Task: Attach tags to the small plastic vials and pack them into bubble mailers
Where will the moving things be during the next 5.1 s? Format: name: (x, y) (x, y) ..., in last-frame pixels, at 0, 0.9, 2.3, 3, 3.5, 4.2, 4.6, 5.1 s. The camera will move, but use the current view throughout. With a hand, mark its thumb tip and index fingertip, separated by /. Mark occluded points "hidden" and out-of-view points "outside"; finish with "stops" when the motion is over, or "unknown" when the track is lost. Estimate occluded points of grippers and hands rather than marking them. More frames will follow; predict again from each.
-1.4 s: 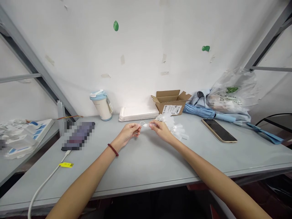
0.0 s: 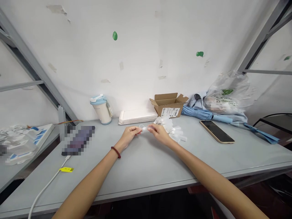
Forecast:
small clear plastic vial with white cap: (146, 128) (129, 117) (136, 126) stops
small clear plastic vial with white cap: hidden (159, 120) (149, 127) (149, 127) (148, 128) stops
left hand: (142, 129)/(142, 132) (124, 120)/(125, 122) (142, 132)/(143, 129) (142, 127)/(142, 132) (142, 126)/(140, 133) (142, 127)/(141, 133) (144, 129)/(142, 134) (145, 129)/(143, 134)
right hand: (148, 128)/(146, 129) (159, 119)/(156, 117) (153, 124)/(152, 126) (152, 122)/(152, 128) (152, 123)/(152, 128) (152, 123)/(152, 128) (152, 124)/(154, 132) (152, 124)/(152, 130)

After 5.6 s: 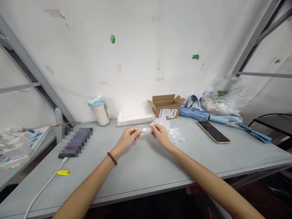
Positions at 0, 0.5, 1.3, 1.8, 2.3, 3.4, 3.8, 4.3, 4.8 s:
small clear plastic vial with white cap: (146, 130) (145, 128) (143, 129) (132, 133) (135, 129) stops
small clear plastic vial with white cap: hidden hidden hidden hidden (156, 126) (150, 130) (144, 129) stops
left hand: (142, 130)/(141, 134) (138, 130)/(139, 134) (139, 129)/(136, 135) (128, 130)/(124, 136) (133, 132)/(129, 132) (137, 134)/(139, 131) (141, 133)/(138, 138) (139, 133)/(138, 137) (139, 131)/(139, 135)
right hand: (150, 124)/(151, 130) (149, 123)/(151, 131) (149, 125)/(149, 127) (160, 121)/(157, 122) (159, 125)/(155, 124) (154, 130)/(150, 130) (151, 130)/(146, 129) stops

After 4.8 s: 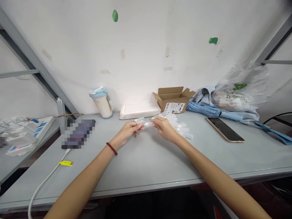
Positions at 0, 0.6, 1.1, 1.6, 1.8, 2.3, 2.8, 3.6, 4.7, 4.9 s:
small clear plastic vial with white cap: (149, 124) (149, 124) (149, 126) (149, 128) (147, 129) (140, 127) (139, 126) (136, 127) (135, 125) hidden
left hand: (144, 125)/(143, 129) (144, 125)/(144, 129) (145, 127)/(143, 131) (146, 130)/(144, 134) (144, 131)/(143, 134) (135, 127)/(133, 132) (137, 128)/(136, 121) (132, 127)/(134, 124) (137, 128)/(139, 119) (141, 127)/(142, 120)
right hand: (154, 124)/(149, 123) (155, 124)/(149, 122) (154, 126)/(149, 124) (153, 129)/(148, 127) (151, 130)/(146, 128) (142, 130)/(141, 123) (139, 129)/(138, 122) (138, 129)/(136, 123) (162, 118)/(158, 117) (164, 119)/(157, 118)

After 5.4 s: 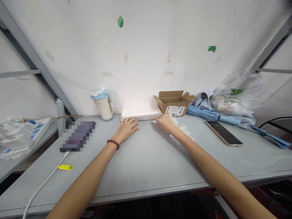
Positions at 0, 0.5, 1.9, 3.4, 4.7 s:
small clear plastic vial with white cap: (156, 122) (156, 120) (148, 125) stops
left hand: (139, 127)/(139, 124) (137, 127)/(137, 122) (143, 125)/(143, 128) stops
right hand: (163, 122)/(157, 122) (161, 121)/(155, 120) (153, 128)/(147, 125) (152, 129)/(146, 127) (150, 129)/(145, 127)

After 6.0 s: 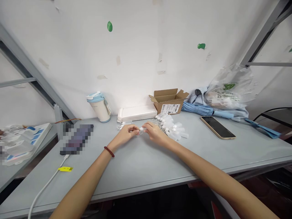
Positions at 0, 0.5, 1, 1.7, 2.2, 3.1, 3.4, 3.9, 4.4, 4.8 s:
small clear plastic vial with white cap: (142, 129) (142, 129) (127, 132) stops
small clear plastic vial with white cap: hidden hidden hidden hidden (165, 116) (161, 115) (146, 124) stops
left hand: (141, 132)/(140, 133) (139, 129)/(138, 133) (121, 132)/(119, 135) (121, 132)/(117, 135) (122, 131)/(116, 135) (127, 123)/(123, 129) (141, 130)/(140, 132) stops
right hand: (145, 130)/(141, 129) (144, 130)/(140, 129) (143, 138)/(138, 133) (153, 124)/(150, 122) (170, 117)/(163, 115) (162, 113)/(160, 113) (149, 121)/(149, 123) (150, 119)/(151, 124) stops

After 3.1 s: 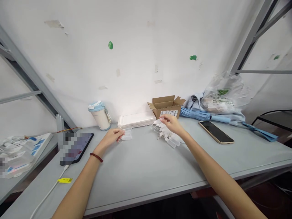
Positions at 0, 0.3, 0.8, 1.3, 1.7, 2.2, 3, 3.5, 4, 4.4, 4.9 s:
small clear plastic vial with white cap: (159, 121) (146, 131) (146, 130) (146, 131) (146, 131) (145, 132) (145, 135) (146, 133) (144, 134) (138, 127) (128, 129)
left hand: (127, 131)/(123, 137) (141, 137)/(139, 139) (141, 137)/(139, 140) (140, 136)/(138, 139) (140, 136)/(138, 139) (140, 136)/(138, 140) (143, 139)/(140, 143) (142, 135)/(143, 140) (140, 135)/(140, 141) (133, 131)/(134, 135) (120, 130)/(121, 129)
right hand: (161, 120)/(158, 120) (148, 128)/(148, 130) (149, 126)/(150, 131) (149, 127)/(150, 132) (149, 127)/(150, 132) (149, 128)/(150, 133) (147, 130)/(149, 135) (149, 127)/(154, 135) (147, 132)/(152, 138) (164, 117)/(164, 118) (161, 120)/(158, 119)

